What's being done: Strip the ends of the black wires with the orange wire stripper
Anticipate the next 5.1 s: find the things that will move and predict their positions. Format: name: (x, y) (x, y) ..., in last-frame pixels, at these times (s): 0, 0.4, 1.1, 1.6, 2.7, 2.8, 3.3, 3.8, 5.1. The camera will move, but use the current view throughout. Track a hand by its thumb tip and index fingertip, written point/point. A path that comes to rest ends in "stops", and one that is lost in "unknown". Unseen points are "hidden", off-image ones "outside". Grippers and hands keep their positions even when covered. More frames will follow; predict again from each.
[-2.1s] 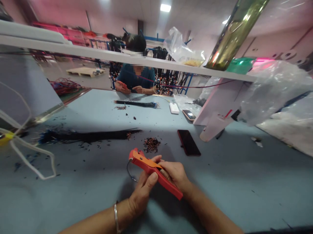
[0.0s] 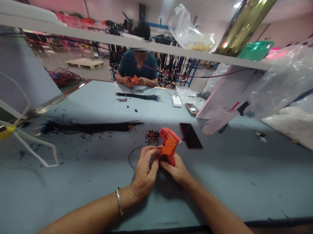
orange wire stripper: (168, 148) (175, 142) (165, 147) (169, 145) (161, 151) (162, 150) (160, 152) stops
single black wire: (129, 157) (129, 157) (133, 172) (138, 154) (137, 152) (137, 153) (135, 149) (137, 148) (137, 147)
left hand: (162, 157)/(166, 151) (163, 160)/(169, 160) (145, 147)/(146, 149) (153, 138)/(151, 137) (151, 136)/(150, 139) (151, 136)/(149, 140) (147, 137)/(148, 139) (151, 139)/(150, 139) (151, 139)/(151, 141)
right hand: (166, 159)/(164, 148) (172, 152)/(172, 145) (167, 159)/(165, 149) (168, 157)/(166, 148) (168, 165)/(161, 158) (168, 166)/(161, 158) (167, 168)/(160, 160) (167, 169)/(159, 160) (163, 165)/(164, 169)

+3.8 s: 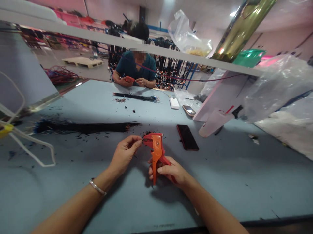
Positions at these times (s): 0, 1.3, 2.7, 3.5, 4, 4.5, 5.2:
single black wire: (134, 149) (134, 148) (135, 148) (132, 155) (134, 159) (134, 157) (139, 164)
left hand: (149, 140)/(148, 140) (149, 140)/(149, 142) (148, 140)/(148, 143) (146, 137)/(145, 139) (149, 141)/(146, 141) (150, 141)/(147, 144) (155, 147)/(153, 149)
right hand: (164, 170)/(157, 161) (160, 166)/(161, 170) (159, 161)/(162, 170) (169, 159)/(167, 149) (167, 159)/(165, 147) (162, 161)/(160, 155) (163, 165)/(160, 156)

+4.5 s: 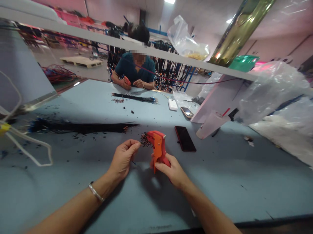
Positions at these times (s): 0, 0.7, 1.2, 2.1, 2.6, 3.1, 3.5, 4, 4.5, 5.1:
orange wire stripper: (159, 150) (153, 156) (152, 156) (152, 155) (153, 153) (157, 152) (157, 154) (157, 154) stops
single black wire: (132, 158) (137, 164) (140, 168) (140, 168) (139, 168) (134, 159) (131, 155) stops
left hand: (148, 141)/(145, 145) (153, 148)/(151, 150) (157, 154)/(156, 151) (156, 153)/(156, 152) (157, 149)/(157, 151) (147, 139)/(146, 139) (146, 140)/(148, 140) (147, 141)/(147, 143) stops
right hand: (160, 162)/(158, 156) (161, 166)/(158, 157) (163, 164)/(162, 150) (164, 162)/(164, 159) (162, 160)/(164, 160) (162, 164)/(159, 163) (162, 165)/(158, 164) (162, 165)/(158, 165) (162, 167)/(158, 165) (160, 168)/(159, 168)

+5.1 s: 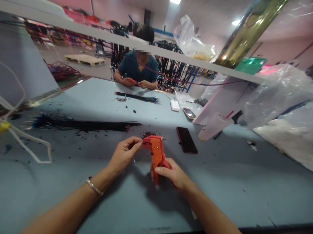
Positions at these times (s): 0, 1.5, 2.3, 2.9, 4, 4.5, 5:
orange wire stripper: (158, 157) (158, 155) (150, 163) (152, 159) (152, 159) (153, 158) (154, 156)
single black wire: (134, 156) (134, 151) (131, 158) (134, 160) (137, 171) (138, 169) (139, 168)
left hand: (149, 141)/(150, 143) (149, 142)/(148, 145) (149, 141)/(145, 141) (149, 142)/(147, 142) (159, 154)/(158, 154) (160, 156)/(159, 154) (155, 150)/(157, 152)
right hand: (161, 168)/(160, 168) (159, 164)/(162, 170) (163, 167)/(161, 154) (165, 163)/(163, 150) (165, 163)/(163, 150) (164, 162)/(164, 157) (165, 161)/(166, 161)

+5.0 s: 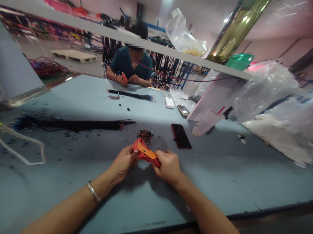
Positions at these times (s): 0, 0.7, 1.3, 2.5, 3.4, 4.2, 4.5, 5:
orange wire stripper: (149, 155) (154, 150) (149, 154) (162, 145) (155, 151) (153, 154) stops
single black wire: (133, 168) (132, 162) (133, 166) (131, 158) (130, 150) stops
left hand: (149, 149)/(151, 150) (149, 145)/(146, 149) (151, 148)/(150, 148) (144, 139)/(142, 142) (142, 139)/(143, 139) (142, 138)/(142, 141) stops
right hand: (160, 159)/(161, 159) (159, 162)/(155, 161) (158, 163)/(157, 155) (162, 155)/(160, 154) (162, 159)/(154, 159) (158, 165)/(153, 166) (157, 166)/(153, 166) (155, 165)/(155, 169)

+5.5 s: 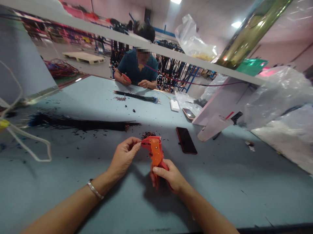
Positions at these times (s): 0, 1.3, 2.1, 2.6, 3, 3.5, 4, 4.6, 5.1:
orange wire stripper: (157, 158) (159, 158) (159, 158) (158, 158) (159, 156) (167, 149) (161, 152) (157, 157) (159, 157)
right hand: (158, 167)/(160, 173) (163, 172)/(157, 174) (162, 170)/(160, 177) (158, 168)/(161, 176) (159, 165)/(162, 172) (169, 157)/(165, 157) (163, 164)/(162, 162) (162, 169)/(157, 170) (161, 167)/(161, 173)

